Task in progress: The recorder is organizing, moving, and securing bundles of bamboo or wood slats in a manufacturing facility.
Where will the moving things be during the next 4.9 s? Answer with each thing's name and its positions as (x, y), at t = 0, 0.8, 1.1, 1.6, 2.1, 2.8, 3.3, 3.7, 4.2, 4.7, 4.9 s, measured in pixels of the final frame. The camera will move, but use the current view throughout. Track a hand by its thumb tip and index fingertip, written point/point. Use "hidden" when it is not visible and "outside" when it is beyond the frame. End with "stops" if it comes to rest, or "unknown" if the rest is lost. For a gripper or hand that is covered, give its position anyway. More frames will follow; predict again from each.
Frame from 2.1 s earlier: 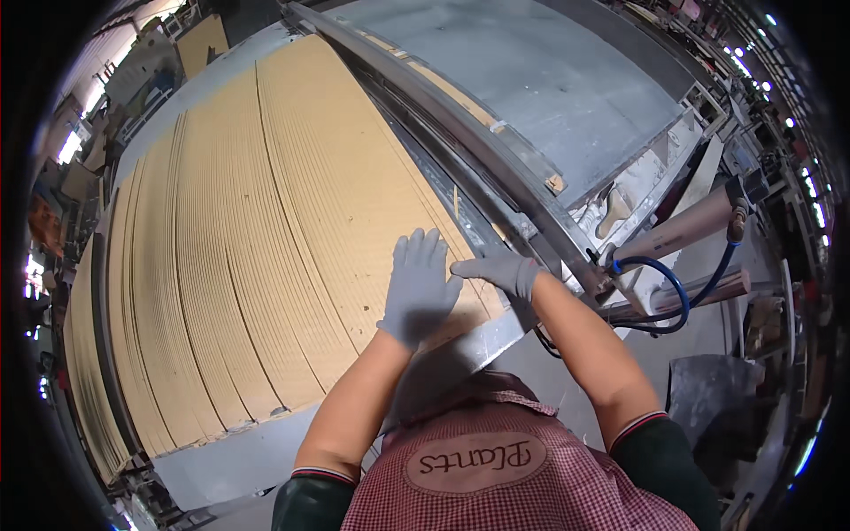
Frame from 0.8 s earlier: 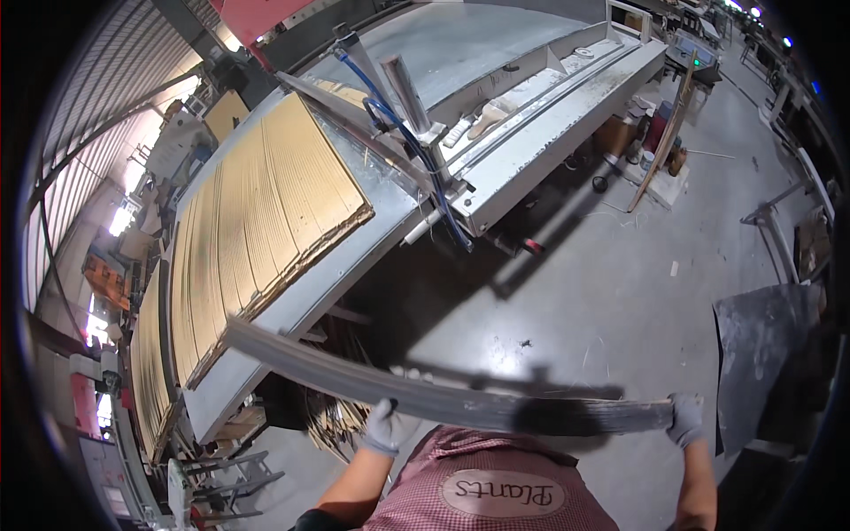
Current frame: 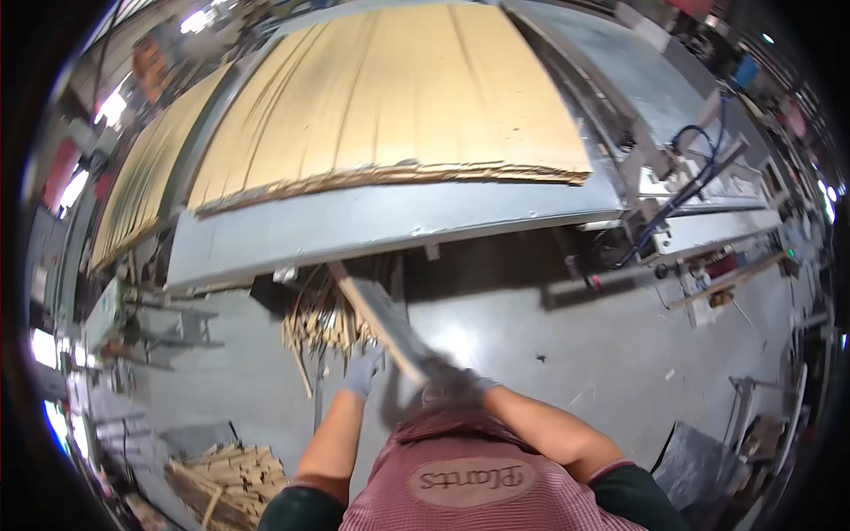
thin wood veneer strip: (551, 81) (551, 81) (558, 80) (553, 89) (590, 192) (476, 390) hidden hidden hidden hidden hidden
black wired wrist camera with strap: hidden hidden hidden hidden hidden hidden hidden hidden hidden (405, 355) (260, 394)
left hand: (377, 345)/(371, 340) (585, 151)/(587, 144) (575, 154)/(577, 147) (577, 153)/(578, 147) (601, 216)/(611, 225) (441, 356)/(445, 359) (385, 443)/(383, 438) (381, 516)/(383, 515) (376, 514)/(382, 516) (323, 484)/(318, 477) (270, 460)/(241, 408)
right hand: (429, 403)/(426, 385) (574, 160)/(568, 156) (564, 158)/(561, 153) (570, 168)/(573, 157) (588, 427)/(587, 422) (641, 460)/(642, 455) (554, 423)/(557, 409) (490, 415)/(497, 401) (498, 417)/(504, 410) (408, 398)/(409, 388) (279, 435)/(276, 408)

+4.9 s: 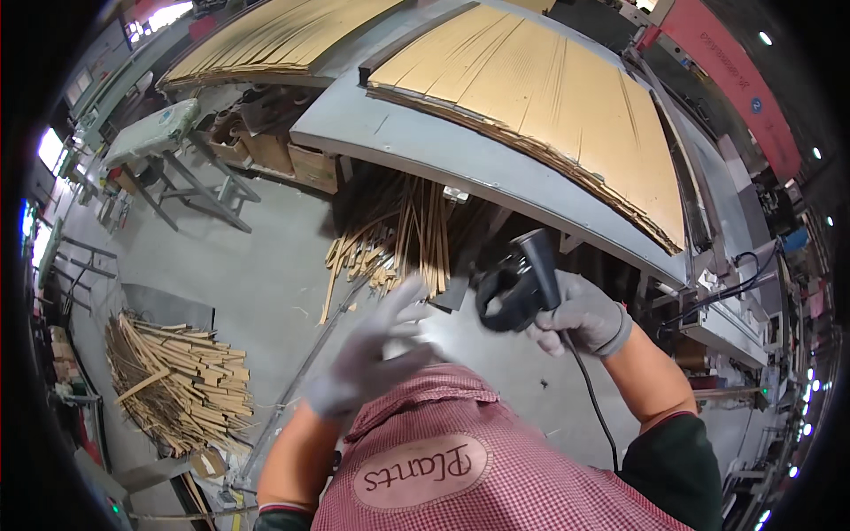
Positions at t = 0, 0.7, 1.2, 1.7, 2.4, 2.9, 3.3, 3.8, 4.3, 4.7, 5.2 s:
black wired wrist camera with strap: (527, 275) (590, 277) (590, 352) (532, 353) (529, 361) (566, 348) (533, 332) (532, 350) (569, 391) (578, 404) (573, 405)
left hand: (424, 360)/(414, 289) (577, 292)/(572, 241) (562, 423)/(566, 372) (482, 404)/(468, 398) (486, 451)/(478, 442) (483, 454)/(472, 447) (477, 436)/(467, 423) (478, 433)/(470, 417) (476, 432)/(498, 426) (501, 423)/(514, 383) (485, 403)/(492, 372)
right hand: (546, 318)/(519, 297) (166, 344)/(157, 252) (579, 440)/(542, 428) (545, 407)/(516, 370) (495, 423)/(470, 365) (486, 444)/(446, 392) (420, 367)/(425, 259) (384, 292)/(382, 250) (548, 292)/(557, 213) (614, 220)/(564, 183) (661, 234)/(617, 198)

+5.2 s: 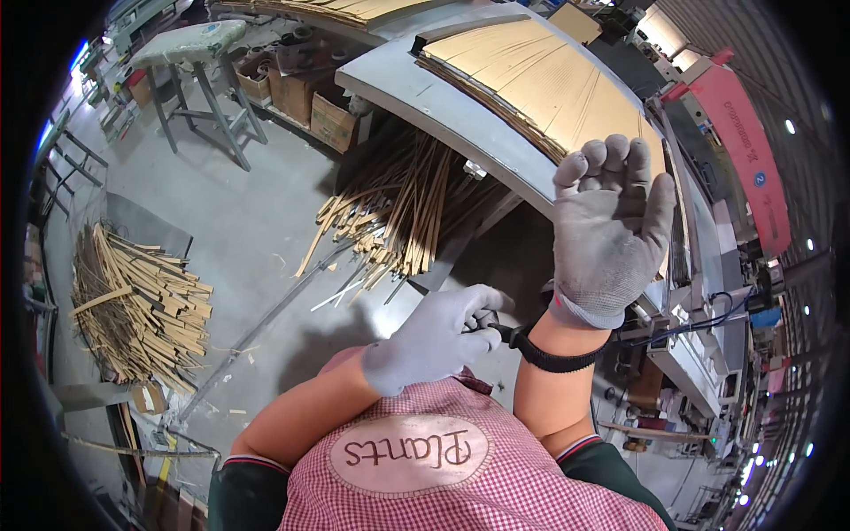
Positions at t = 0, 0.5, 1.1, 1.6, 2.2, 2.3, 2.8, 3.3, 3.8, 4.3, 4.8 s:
black wired wrist camera with strap: (574, 354) (580, 349) (572, 344) (552, 300) (496, 321) (496, 320) (554, 311) (539, 340) (553, 330) (503, 343) (527, 347)
left hand: (491, 341)/(499, 313) (507, 347)/(506, 323) (512, 360)/(505, 343) (502, 332)/(506, 299) (477, 352)/(471, 339) (470, 355)/(465, 346) (502, 381)/(497, 376) (489, 401)/(490, 393) (464, 358)/(485, 353) (480, 300)/(467, 306) (516, 369)/(507, 346)
right hand: (671, 187)/(646, 148) (650, 173)/(621, 138) (635, 176)/(609, 145) (446, 179)/(455, 163) (413, 270)/(415, 270) (414, 266)/(417, 265) (500, 180)/(495, 175) (420, 238)/(418, 243) (565, 125)/(551, 108) (391, 284)/(385, 276) (419, 290)/(424, 285)

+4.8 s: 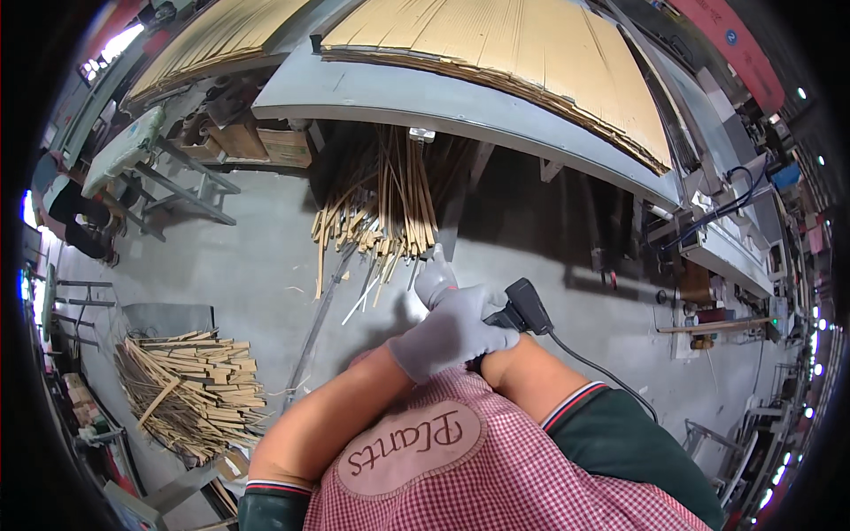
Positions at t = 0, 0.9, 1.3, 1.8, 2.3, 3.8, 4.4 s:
black wired wrist camera with strap: (525, 309) (575, 336) (586, 283) (578, 290) (545, 336) (540, 300) hidden
black wired wrist camera with strap: hidden hidden hidden hidden hidden (281, 336) (243, 366)
left hand: (517, 340)/(505, 314) (510, 360)/(519, 349) (523, 323)/(531, 299) (510, 320)/(513, 317) (473, 265)/(476, 236) (289, 383)/(292, 343) (259, 386)/(243, 355)
right hand: (419, 273)/(422, 266) (497, 163)/(479, 164) (509, 108)/(489, 107) (444, 183)/(448, 183) (413, 315)/(412, 308) (352, 344)/(319, 315) (298, 301)/(276, 298)

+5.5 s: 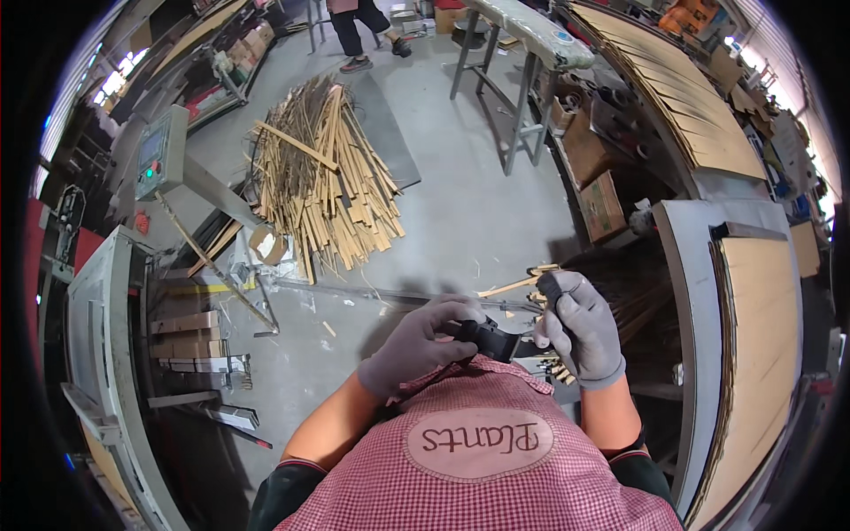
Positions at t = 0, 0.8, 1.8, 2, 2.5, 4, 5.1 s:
black wired wrist camera with strap: hidden (636, 312) (577, 335) (579, 334) (590, 337) stops
black wired wrist camera with strap: (489, 339) (480, 266) (420, 271) (424, 272) (426, 273) (425, 279) (438, 278)
left hand: (473, 348)/(479, 319) (483, 286)/(484, 260) (411, 281)/(416, 261) (411, 281)/(420, 261) (418, 281)/(433, 259) (430, 294)/(435, 270) (443, 288)/(442, 267)
right hand: (568, 298)/(551, 288) (494, 271)/(495, 269) (426, 270)/(429, 279) (427, 270)/(430, 279) (436, 273)/(439, 279) (441, 281)/(441, 282) (450, 274)/(440, 275)

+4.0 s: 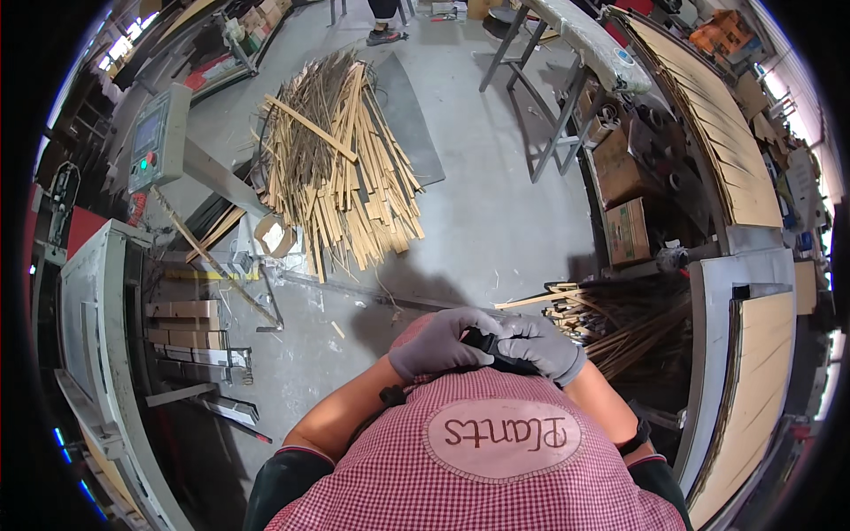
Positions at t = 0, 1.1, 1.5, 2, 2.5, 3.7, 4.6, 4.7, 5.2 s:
black wired wrist camera with strap: (637, 427) (636, 423) (636, 422) (633, 426) (637, 421) (666, 380) (642, 419) (642, 418) (638, 435)
black wired wrist camera with strap: (485, 344) (494, 339) (484, 345) (485, 341) (486, 344) (485, 330) (479, 318) (477, 316) (498, 329)
left hand: (490, 362)/(497, 337) (500, 352)/(500, 329) (496, 359)/(497, 337) (489, 353)/(492, 332) (487, 362)/(493, 341) (492, 352)/(502, 348) (487, 324)/(493, 313) (486, 329)/(493, 316) (505, 345)/(511, 331)
right hand: (501, 348)/(500, 348) (507, 336)/(495, 333) (495, 341)/(492, 347) (501, 345)/(497, 347) (498, 349)/(493, 344) (504, 342)/(507, 335) (507, 339)/(510, 317) (499, 337)/(506, 321) (521, 351)/(529, 344)

